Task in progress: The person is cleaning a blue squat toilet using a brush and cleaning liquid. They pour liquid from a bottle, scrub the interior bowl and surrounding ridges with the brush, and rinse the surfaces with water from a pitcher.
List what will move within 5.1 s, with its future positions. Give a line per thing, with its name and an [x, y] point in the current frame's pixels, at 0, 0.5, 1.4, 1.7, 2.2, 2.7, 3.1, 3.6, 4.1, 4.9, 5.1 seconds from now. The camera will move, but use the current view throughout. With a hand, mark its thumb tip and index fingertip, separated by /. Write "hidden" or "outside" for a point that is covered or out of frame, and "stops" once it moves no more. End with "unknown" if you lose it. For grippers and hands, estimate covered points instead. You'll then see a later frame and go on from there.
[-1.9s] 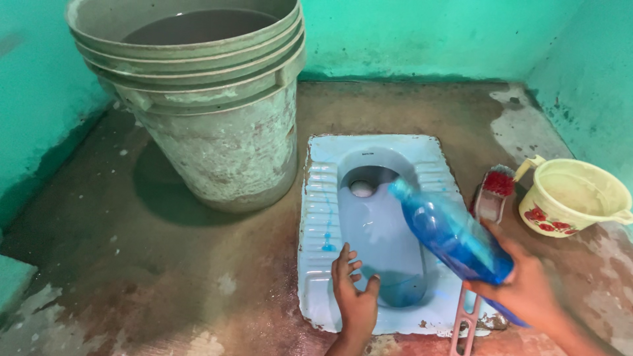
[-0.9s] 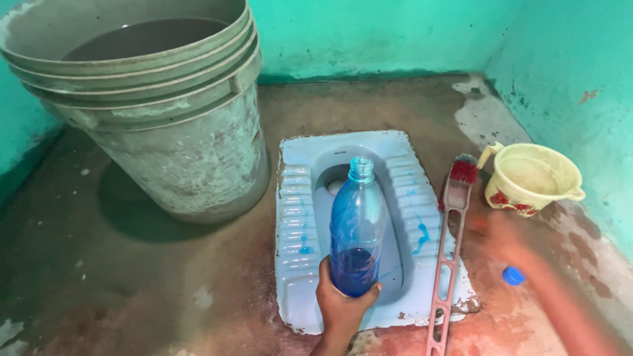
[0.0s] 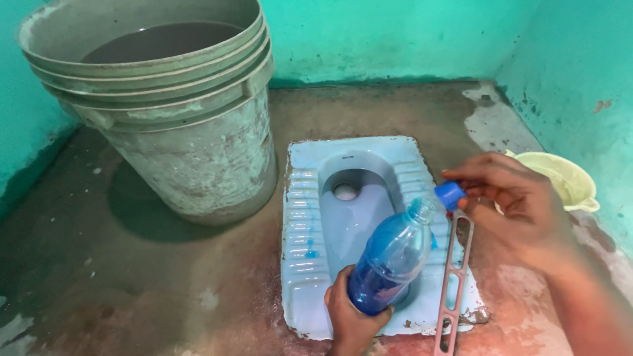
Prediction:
plastic bottle of blue cleaner: [392, 259] [406, 270] [381, 251] [400, 268] [418, 280] [415, 282] [417, 283] [418, 283] [421, 282] [414, 286] [429, 299]
blue bottle cap: [449, 195] [449, 222] [400, 194] [446, 220] [469, 239] [465, 241] [472, 245] [473, 248] [474, 246] [468, 258] [485, 278]
left hand: [390, 306]/[359, 269] [398, 317]/[367, 272] [392, 308]/[366, 274] [393, 313]/[370, 276] [407, 327]/[373, 266] [402, 325]/[378, 266] [403, 325]/[380, 267] [403, 325]/[381, 266] [403, 326]/[381, 266] [402, 326]/[380, 269] [401, 336]/[393, 276]
right hand: [470, 208]/[453, 179] [461, 234]/[444, 212] [469, 237]/[458, 177] [460, 236]/[438, 208] [462, 249]/[475, 226] [472, 252]/[463, 227] [472, 240]/[476, 208] [464, 258]/[459, 225] [478, 244]/[469, 206] [443, 258]/[452, 241] [470, 267]/[486, 255]

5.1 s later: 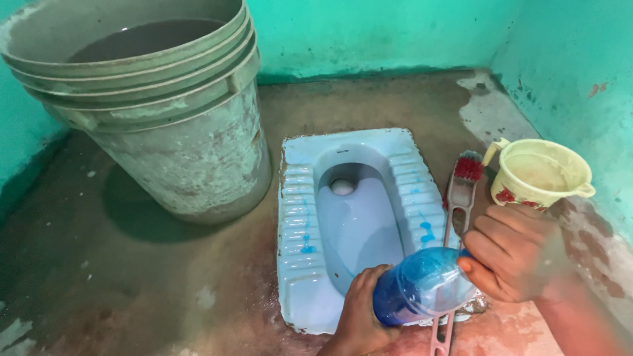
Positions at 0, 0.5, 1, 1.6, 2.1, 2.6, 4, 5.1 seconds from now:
plastic bottle of blue cleaner: [423, 287] [411, 276] [461, 275] outside outside stops
blue bottle cap: [464, 256] [488, 254] [513, 251] outside hidden hidden hidden hidden
cream pitcher with red flowers: [539, 176] [539, 176] [539, 176] [539, 176] [539, 176] [539, 173] [157, 23] [175, 38]
left hand: [396, 324]/[387, 266] [397, 313]/[373, 262] [416, 318]/[382, 257] [436, 322]/[434, 290] [438, 332]/[432, 295] [409, 297]/[405, 267] outside [155, 62]/[146, 59]
right hand: [460, 252]/[475, 240] [433, 222]/[446, 229] [491, 232]/[523, 239] outside [595, 182]/outside [505, 197]/[521, 189] [404, 192]/[402, 179] [389, 212]/[384, 202]

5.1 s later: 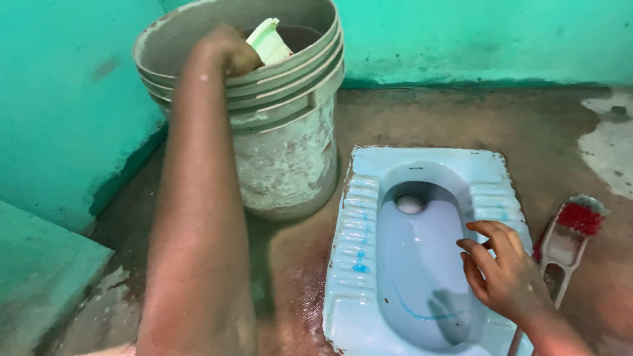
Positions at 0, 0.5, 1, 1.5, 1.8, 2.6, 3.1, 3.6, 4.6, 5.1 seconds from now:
cream pitcher with red flowers: [268, 44] [233, 19] outside [424, 277] [477, 323] [447, 326] [399, 211] [339, 286] [294, 253] [294, 253]
pink toilet brush with red bristles: [556, 277] [556, 277] [556, 277] [556, 277] [556, 277] [556, 277] [556, 277] [556, 277] [556, 277] outside
left hand: [248, 67]/[240, 63] [232, 23]/[233, 9] outside [429, 324]/[434, 308] outside/[496, 342] outside/[470, 355] [412, 254]/[412, 235] [357, 285]/[345, 281] [379, 291]/[350, 256] outside/[487, 340]
right hand: [467, 255]/[464, 243] [502, 264]/[498, 255] [625, 267]/[630, 258] [602, 258]/[585, 255] [534, 266]/[519, 263] [548, 266]/[535, 268] [506, 220]/[498, 219] [435, 250]/[448, 254] [544, 290]/[565, 282] [532, 287]/[531, 288]

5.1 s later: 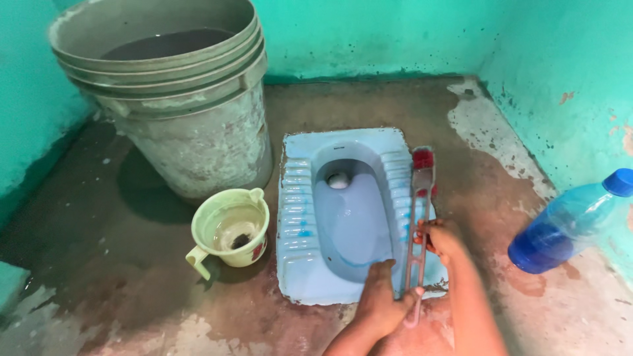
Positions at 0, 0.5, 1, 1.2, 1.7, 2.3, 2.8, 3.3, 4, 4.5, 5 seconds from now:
pink toilet brush with red bristles: [419, 232] hidden [352, 239] [354, 195] [353, 199] [367, 207] stops
left hand: [416, 288]/[389, 260] [419, 308]/[409, 267] [413, 307]/[403, 254] [402, 295]/[407, 274] [335, 269]/[335, 267] [360, 278]/[359, 279] [361, 276]/[361, 278] [358, 273]/[355, 275] [349, 270]/[349, 273] stops
right hand: [420, 227]/[420, 228] [401, 230]/[394, 232] [400, 226]/[411, 207] [398, 220]/[408, 203] [357, 238]/[356, 206] [354, 223]/[366, 227] [354, 225]/[362, 230] [353, 227]/[362, 233] [343, 226]/[355, 231] [351, 227]/[361, 231] [349, 229]/[359, 233]

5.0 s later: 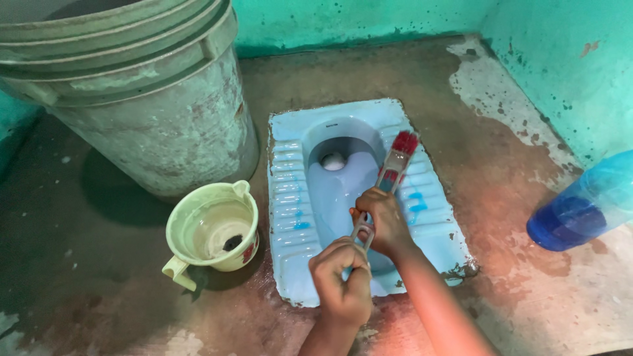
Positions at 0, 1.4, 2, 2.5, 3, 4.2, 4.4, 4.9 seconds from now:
pink toilet brush with red bristles: [380, 196] [386, 181] [371, 178] [376, 180] [390, 176] [393, 189] [386, 189] [394, 190]
left hand: [357, 267]/[357, 273] [354, 210]/[361, 220] [338, 203]/[336, 211] [335, 198]/[334, 227] [354, 209]/[347, 218] [349, 230]/[348, 236] [345, 233]/[344, 242] [397, 261]/[388, 221]
right hand: [352, 216]/[364, 220] [358, 195]/[368, 192] [353, 196]/[354, 179] [346, 192]/[359, 193] [353, 188]/[367, 192] [356, 195]/[370, 204] [348, 198]/[364, 206] [357, 199]/[371, 198]

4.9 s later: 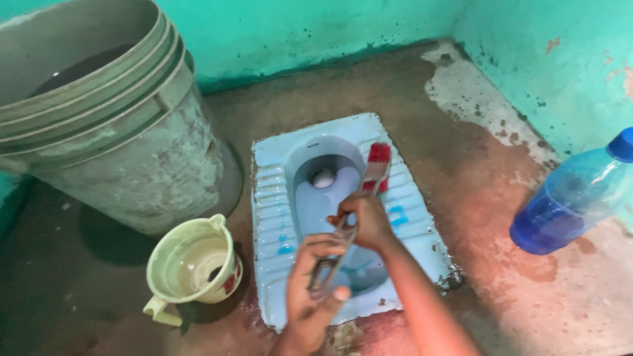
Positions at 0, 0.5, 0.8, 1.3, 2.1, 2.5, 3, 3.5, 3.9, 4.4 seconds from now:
pink toilet brush with red bristles: [357, 213] [380, 201] [357, 212] [364, 207] [351, 208] [347, 212] [348, 207] [367, 174] [366, 176] [354, 185]
left hand: [347, 291]/[340, 251] [369, 266]/[364, 267] [387, 291]/[367, 290] [363, 270]/[349, 281] [325, 258]/[322, 287] [320, 253]/[316, 284] [325, 244]/[319, 274] [366, 175]/[343, 201] [349, 167]/[341, 193] [363, 193]/[345, 208]
right hand: [332, 221]/[346, 219] [353, 217]/[366, 215] [334, 230]/[348, 225] [341, 221]/[356, 217] [329, 223]/[342, 224] [324, 221]/[338, 223] [327, 216]/[341, 219] [341, 191]/[345, 191] [349, 190]/[341, 173] [336, 195]/[340, 192]

